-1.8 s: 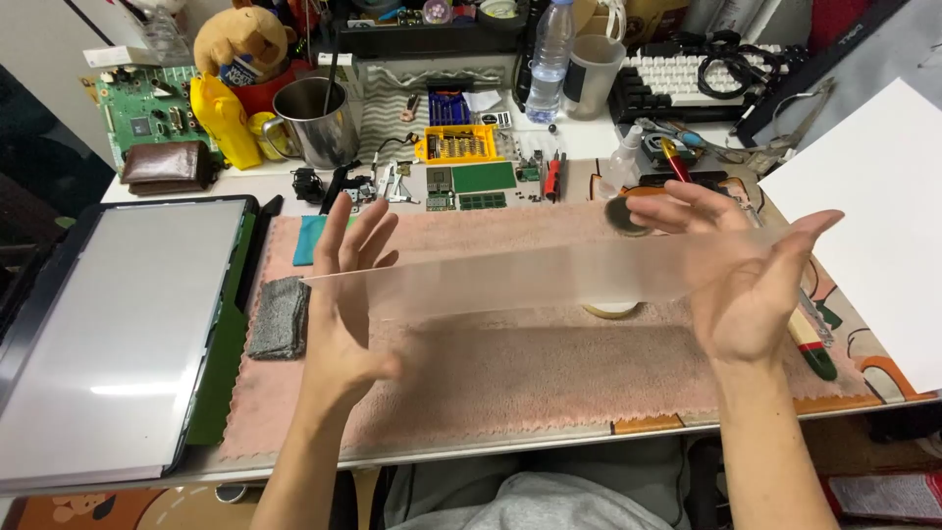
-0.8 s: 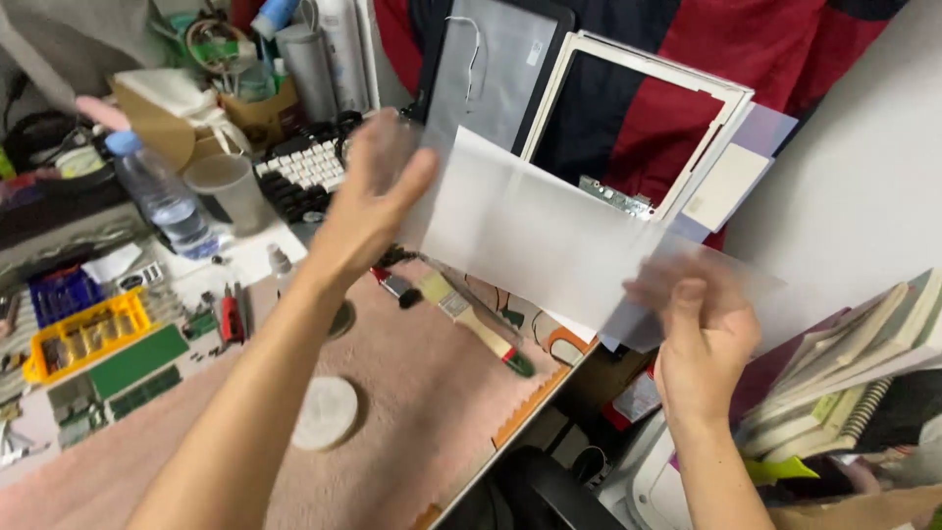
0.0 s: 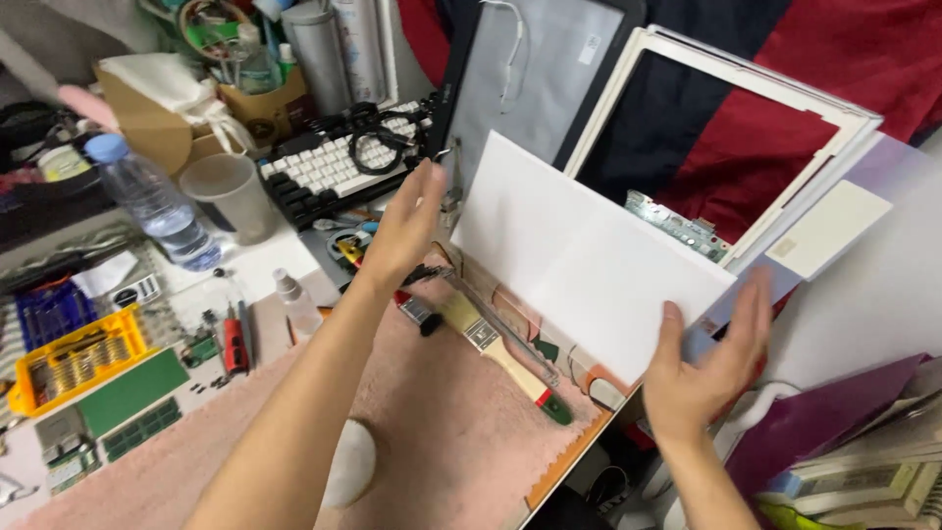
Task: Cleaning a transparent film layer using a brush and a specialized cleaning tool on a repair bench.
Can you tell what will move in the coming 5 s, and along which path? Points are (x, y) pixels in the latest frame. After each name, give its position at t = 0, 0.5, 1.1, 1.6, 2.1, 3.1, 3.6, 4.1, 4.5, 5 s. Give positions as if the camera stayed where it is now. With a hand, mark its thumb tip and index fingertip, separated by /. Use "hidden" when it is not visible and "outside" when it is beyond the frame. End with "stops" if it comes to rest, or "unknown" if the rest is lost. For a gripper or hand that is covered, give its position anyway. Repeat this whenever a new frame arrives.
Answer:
round white and yellow sponge pad: (347, 461) (347, 461) (347, 461) (347, 461) (347, 461) (347, 461) (410, 367) (367, 388) stops
small clear spray bottle: (297, 305) (297, 305) (297, 305) (297, 305) (297, 305) (297, 305) (297, 305) (297, 305) (286, 282) outside
left hand: (440, 171)/(424, 160) (389, 415)/(324, 491) outside outside outside outside outside outside outside outside
right hand: (678, 303)/(752, 286) (406, 487)/(412, 468) outside outside outside (313, 503)/(305, 446) (391, 399)/(391, 334) (315, 348)/(325, 278) (276, 295)/(275, 238) outside

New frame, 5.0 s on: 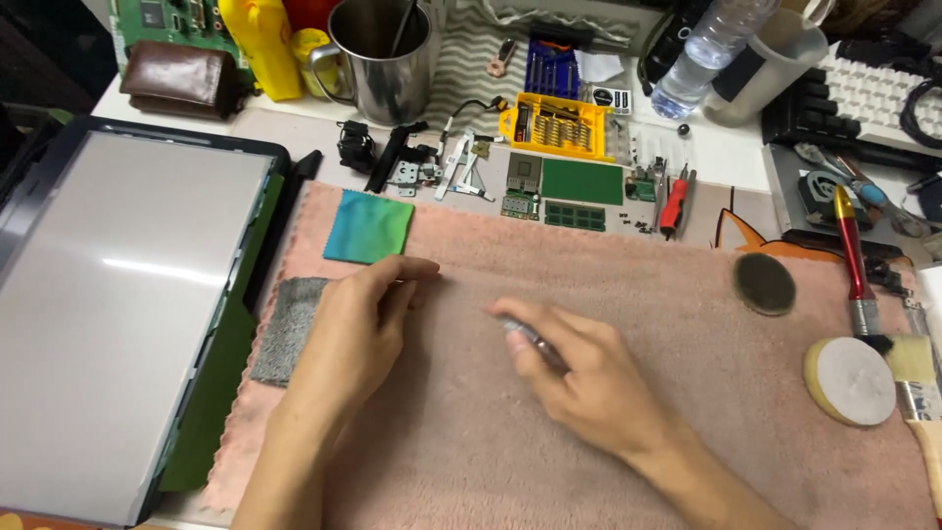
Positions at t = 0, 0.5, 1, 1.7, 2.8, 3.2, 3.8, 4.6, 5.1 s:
glossy transparent film: (603, 412) (612, 413) (616, 413) (615, 424) (630, 368) (618, 391) (625, 382) (612, 405) (577, 405)
small clear spray bottle: (536, 342) (655, 360) (805, 419) (653, 397) (771, 191) stops
red and gold handled brush: (855, 269) (855, 269) (855, 269) (855, 269) (855, 269) (855, 269) (933, 265) (921, 298) (494, 264)
left hand: (406, 289)/(436, 273) (414, 287)/(433, 267) (424, 296)/(425, 267) (434, 312)/(435, 265) (419, 306)/(444, 270) (414, 310)/(433, 273) (422, 308)/(432, 292) (436, 330)/(441, 336) (441, 352)/(421, 289)
right hand: (517, 343)/(494, 308) (646, 353)/(621, 335) (793, 425)/(769, 372) (634, 396)/(613, 362) (792, 378)/(827, 309) (793, 364)/(835, 293) (899, 287)/(883, 278) (829, 252)/(745, 266) (440, 289)/(443, 275)

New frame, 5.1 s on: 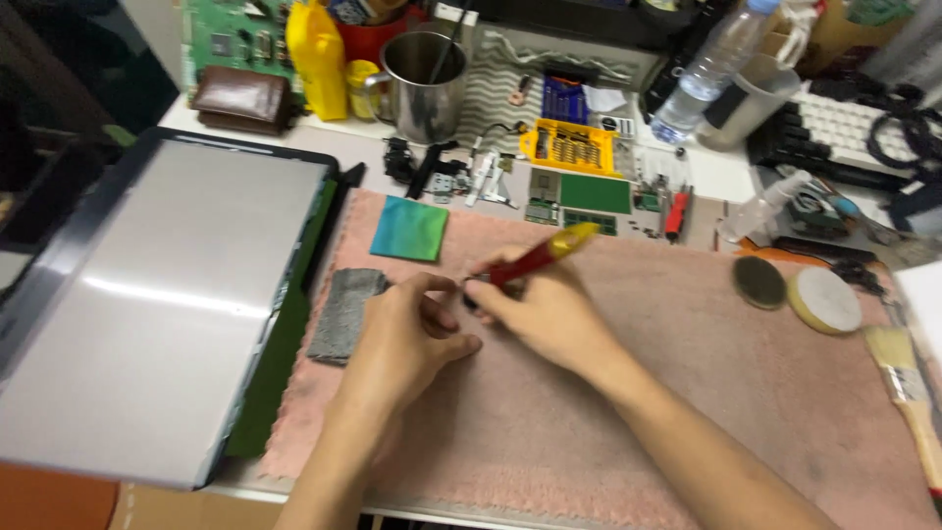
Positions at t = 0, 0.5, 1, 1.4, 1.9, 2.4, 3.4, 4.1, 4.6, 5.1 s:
glossy transparent film: (603, 390) (614, 380) (617, 387) (620, 386) (616, 386) (616, 381) (619, 384) (605, 382) (606, 381) (625, 391)
red and gold handled brush: (527, 262) (741, 292) (690, 299) (514, 286) (856, 342) (501, 308) (537, 347) (834, 404) (532, 387) (877, 435)
left hand: (473, 347)/(452, 292) (470, 343)/(448, 265) (452, 299)/(449, 257) (463, 288)/(452, 257) (466, 285)/(457, 262) (466, 284)/(453, 262) (469, 317)/(472, 292) (461, 315)/(465, 296) (464, 315)/(468, 295) (468, 321)/(475, 298)
right hand: (474, 288)/(474, 277) (664, 309)/(664, 297) (620, 319)/(622, 310) (474, 320)/(473, 320) (759, 355)/(755, 342) (467, 337)/(465, 335) (520, 369)/(506, 381) (747, 396)/(728, 390) (521, 398)/(527, 435) (760, 420)/(753, 416)

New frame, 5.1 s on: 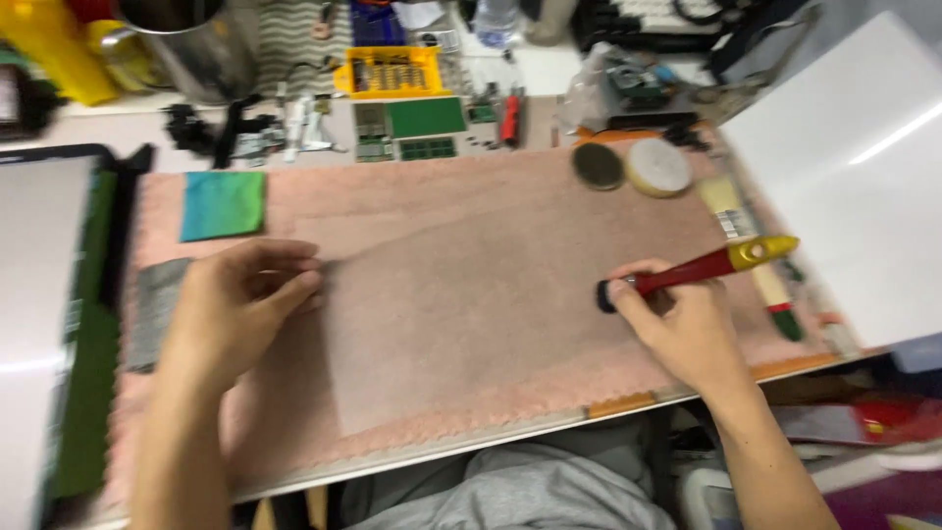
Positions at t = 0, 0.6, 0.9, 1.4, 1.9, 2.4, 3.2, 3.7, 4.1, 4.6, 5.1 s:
glossy transparent film: (493, 302) (488, 295) (482, 296) (485, 286) (451, 288) (360, 278) (428, 280) (436, 283) (450, 281) (466, 285) (461, 300)
red and gold handled brush: (695, 271) (561, 299) (737, 287) (387, 352) (453, 176) (385, 196) (438, 184) (456, 206) (482, 196) (527, 171) (528, 179)
left hand: (316, 280)/(320, 255) (316, 274)/(316, 254) (313, 273)/(316, 256) (311, 263)/(311, 240) (255, 246)/(262, 219) (206, 219)/(204, 193) (240, 227)/(247, 213) (246, 226)/(250, 211) (286, 259)/(292, 234) (302, 281)/(301, 268) (292, 272)/(282, 234)
right hand: (611, 289)/(608, 288) (498, 335)/(481, 330) (655, 305)/(653, 307) (329, 386)/(313, 372) (362, 232)/(358, 223) (330, 249)/(316, 252) (372, 241)/(358, 239) (399, 248)/(384, 252) (428, 246)/(412, 251) (470, 234)/(457, 240) (467, 228)/(459, 237)

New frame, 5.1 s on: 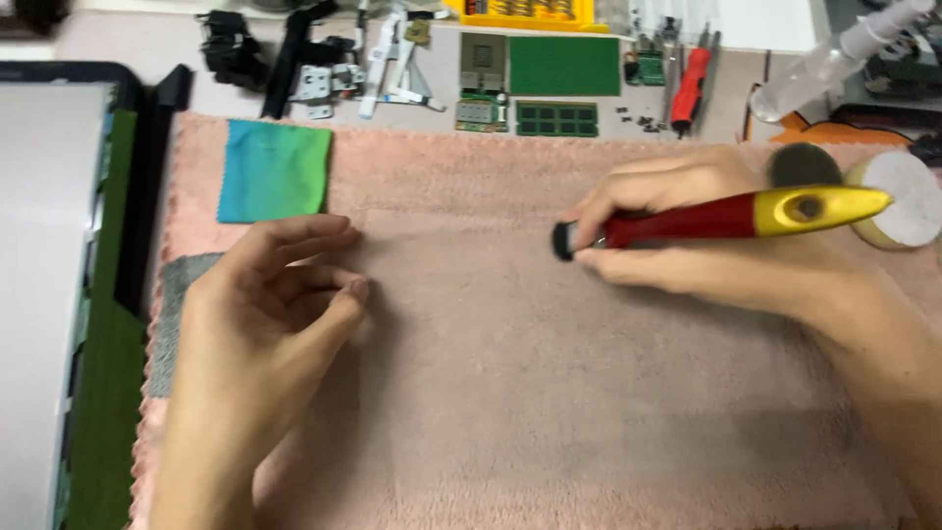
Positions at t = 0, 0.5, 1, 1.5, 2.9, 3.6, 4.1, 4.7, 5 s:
glossy transparent film: (574, 368) (579, 376) (571, 369) (556, 368) (539, 364) (548, 367) (572, 371) (574, 366) (591, 358)
red and gold handled brush: (718, 218) (776, 256) (819, 215) (797, 241) (856, 247) (835, 271) (839, 302) (712, 269) (713, 255)
left hand: (358, 290)/(349, 233) (366, 306)/(369, 206) (345, 253)/(344, 206) (342, 246)/(345, 207) (339, 240)/(338, 199) (346, 243)/(349, 208) (355, 246)/(360, 215) (360, 249)/(368, 218) (362, 250)/(371, 218)
right hand: (600, 266)/(584, 271) (657, 293)/(627, 296) (686, 273)/(663, 270) (684, 282)/(669, 281) (745, 297)/(737, 280) (731, 322)/(724, 311) (726, 352)/(715, 346) (615, 322)/(616, 319) (605, 306)/(596, 295)

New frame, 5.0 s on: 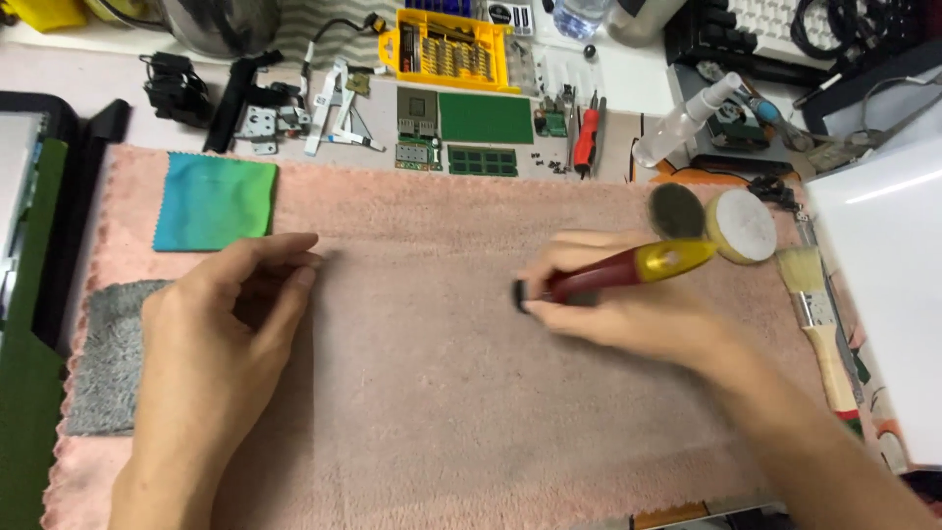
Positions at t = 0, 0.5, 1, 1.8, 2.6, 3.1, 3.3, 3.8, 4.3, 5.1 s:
glossy transparent film: (523, 368) (546, 367) (540, 365) (533, 361) (520, 385) stops
red and gold handled brush: (612, 271) (534, 299) (523, 289) (416, 294) (473, 319) (501, 370) (528, 308) (566, 358) (603, 316) (649, 332)
left hand: (306, 276)/(315, 246) (304, 278)/(314, 243) (298, 267)/(308, 242) (301, 282)/(311, 244) (405, 461)/outside outside (297, 470)/(272, 502) (345, 314)/(325, 305) (329, 266)/(328, 237) (319, 273)/(303, 248)
right hand: (531, 320)/(524, 311) (472, 347)/(476, 344) (449, 354)/(461, 356) (351, 358)/(357, 358) (416, 360)/(444, 335) (414, 415)/(422, 422) (444, 353)/(448, 353) (488, 398)/(489, 401) (517, 369)/(523, 369) (570, 363)/(586, 371)

